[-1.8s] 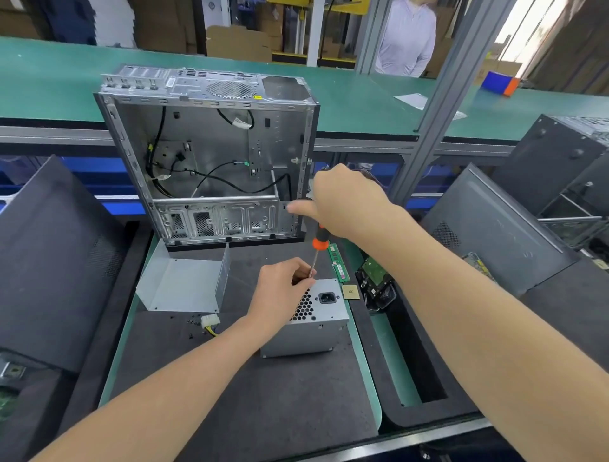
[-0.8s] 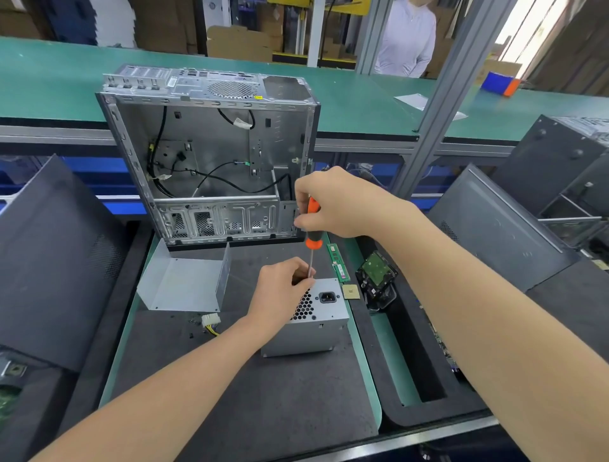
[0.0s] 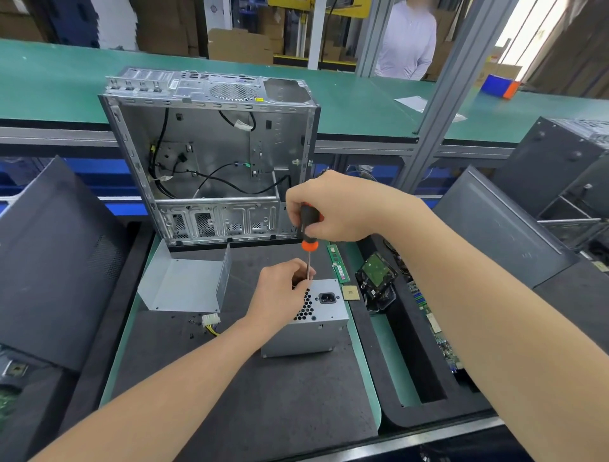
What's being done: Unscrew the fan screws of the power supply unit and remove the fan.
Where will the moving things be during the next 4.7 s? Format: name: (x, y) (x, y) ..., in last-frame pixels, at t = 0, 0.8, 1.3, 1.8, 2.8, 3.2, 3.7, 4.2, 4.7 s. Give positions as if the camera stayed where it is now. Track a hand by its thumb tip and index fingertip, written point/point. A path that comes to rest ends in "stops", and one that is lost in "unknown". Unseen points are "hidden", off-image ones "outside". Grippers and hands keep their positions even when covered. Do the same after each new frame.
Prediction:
orange and black screwdriver: (309, 244) (314, 242) (317, 241) (317, 242) (318, 223) (263, 235) (204, 275) (228, 271) (273, 275)
left hand: (303, 280)/(312, 278) (309, 272)/(298, 283) (310, 271)/(301, 280) (311, 270)/(302, 279) (303, 264)/(300, 270) (234, 271)/(229, 270) (183, 343)/(179, 336) (193, 322)/(193, 315) (250, 321)/(261, 307)
right hand: (313, 226)/(300, 223) (292, 220)/(302, 215) (290, 215)/(317, 211) (288, 211)/(322, 206) (310, 198)/(315, 188) (253, 209)/(258, 198) (188, 250)/(195, 239) (218, 247)/(224, 236) (257, 245)/(268, 239)

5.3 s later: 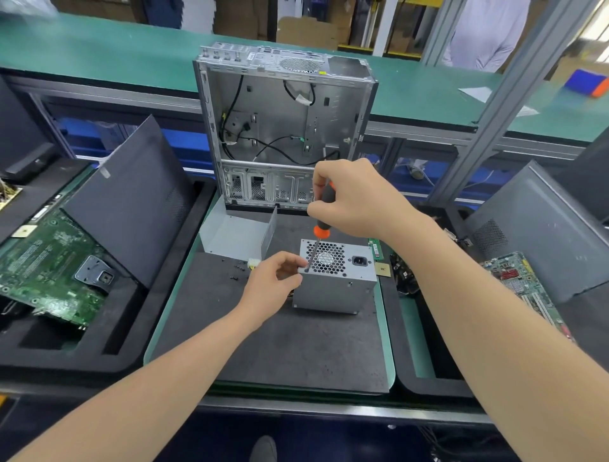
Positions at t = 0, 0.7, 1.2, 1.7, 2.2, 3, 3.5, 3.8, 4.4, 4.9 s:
left hand: (297, 278)/(306, 265) (299, 278)/(308, 266) (313, 269)/(304, 271) (313, 269)/(311, 268) (312, 269)/(308, 270) (309, 265)/(322, 262) (309, 267)/(326, 259) (308, 270)/(323, 261) stops
right hand: (315, 204)/(322, 200) (319, 207)/(323, 199) (293, 190)/(331, 190) (329, 217)/(319, 210) (291, 181)/(329, 181) (297, 208)/(333, 198) (337, 207)/(311, 219) (288, 188)/(339, 188) (334, 214)/(316, 214) (314, 215)/(311, 205)

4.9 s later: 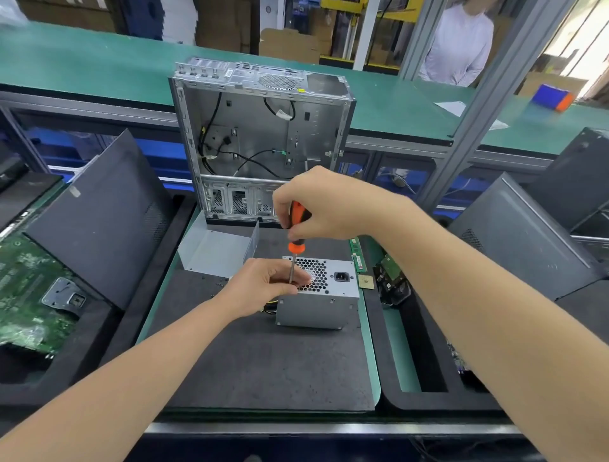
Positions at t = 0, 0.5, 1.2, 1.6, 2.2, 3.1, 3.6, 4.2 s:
left hand: (294, 289)/(306, 277) (294, 290)/(306, 278) (294, 291)/(307, 278) (269, 287)/(276, 273) (279, 288)/(280, 279) (284, 286)/(291, 283) (293, 286)/(291, 285) (290, 290)/(289, 287)
right hand: (292, 236)/(289, 226) (277, 219)/(309, 213) (264, 221)/(308, 217) (290, 237)/(285, 220) (282, 226)/(286, 219) (305, 233)/(286, 218) (306, 229)/(290, 214) (306, 228)/(293, 214)

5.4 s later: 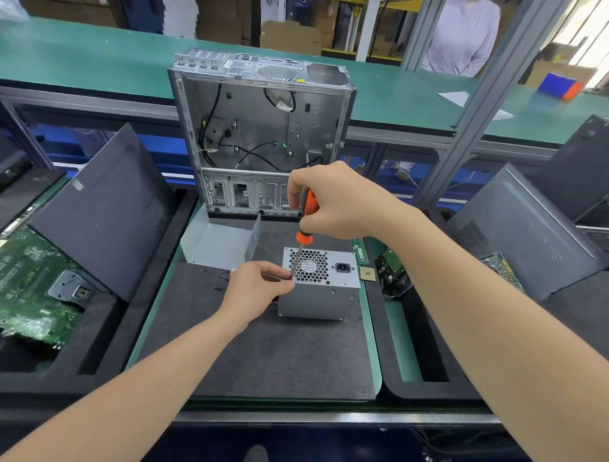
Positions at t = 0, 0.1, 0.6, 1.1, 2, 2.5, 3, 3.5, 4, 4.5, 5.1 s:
orange and black screwdriver: (304, 236) (304, 236) (307, 236) (309, 235) (309, 235) (298, 239) (297, 238) (290, 220) (281, 230) (328, 231) (350, 245)
left hand: (294, 282)/(289, 278) (294, 282)/(289, 277) (294, 281)/(289, 277) (294, 281)/(289, 279) (295, 281)/(290, 276) (295, 281)/(289, 277) (296, 280)/(292, 271) (259, 263)/(254, 263) (221, 291)/(221, 288) (301, 253)/(325, 244) (307, 273)/(338, 272)
right hand: (304, 221)/(293, 207) (304, 220)/(294, 207) (307, 219)/(300, 207) (308, 216)/(304, 206) (307, 216)/(306, 208) (291, 217)/(291, 209) (288, 216)/(287, 204) (286, 200)/(286, 190) (279, 212)/(279, 204) (326, 207)/(327, 199) (349, 221)/(350, 212)

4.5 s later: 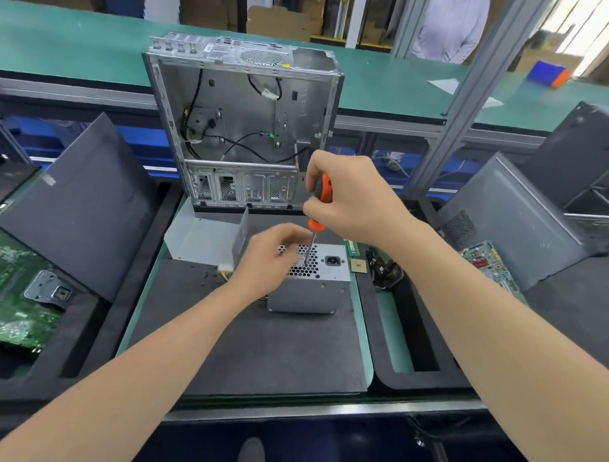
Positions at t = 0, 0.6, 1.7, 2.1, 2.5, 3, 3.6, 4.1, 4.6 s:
orange and black screwdriver: (316, 224) (338, 238) (333, 236) (332, 238) (323, 234) (328, 238) (330, 231) stops
left hand: (289, 247)/(313, 237) (296, 267)/(328, 265) (325, 273)/(333, 269) (317, 277)/(323, 274) (320, 275)/(324, 272) (317, 276)/(324, 275) (320, 276)/(324, 274) stops
right hand: (313, 199)/(313, 190) (337, 213)/(338, 203) (321, 218)/(326, 213) (340, 235)/(324, 223) (305, 214)/(316, 206) (310, 222)/(332, 215) (345, 219)/(330, 215) (307, 196)/(342, 194) (347, 221)/(323, 212)

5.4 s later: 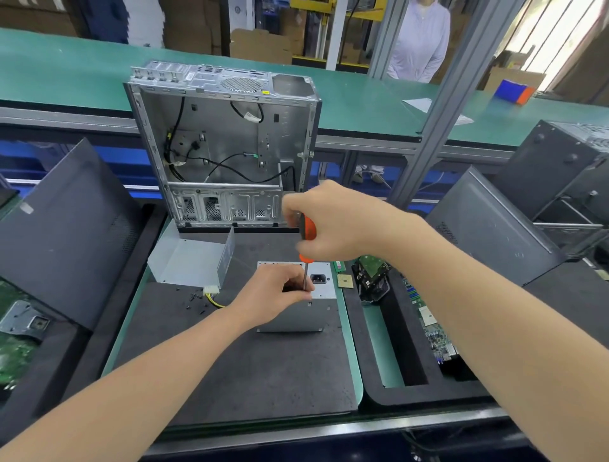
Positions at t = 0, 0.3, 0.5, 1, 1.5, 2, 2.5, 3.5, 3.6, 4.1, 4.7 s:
orange and black screwdriver: (307, 255) (306, 254) (308, 254) (306, 255) (310, 258) (306, 258) (311, 256) (273, 240) (249, 245) (216, 261) (257, 235)
left hand: (310, 294)/(312, 292) (310, 294)/(310, 292) (309, 294)/(310, 292) (311, 294)/(311, 292) (307, 297)/(311, 294) (303, 292)/(308, 295) (301, 294)/(309, 289) (239, 261)/(244, 257) (216, 272)/(219, 269) (184, 320)/(188, 307) (205, 276)/(214, 265)
right hand: (300, 241)/(301, 227) (286, 222)/(309, 219) (317, 242)/(305, 246) (289, 231)/(305, 227) (277, 229)/(318, 225) (317, 246)/(289, 238) (314, 241)/(296, 230) (275, 222)/(274, 209) (251, 227)/(250, 214) (218, 244)/(213, 233) (258, 217)/(257, 210)

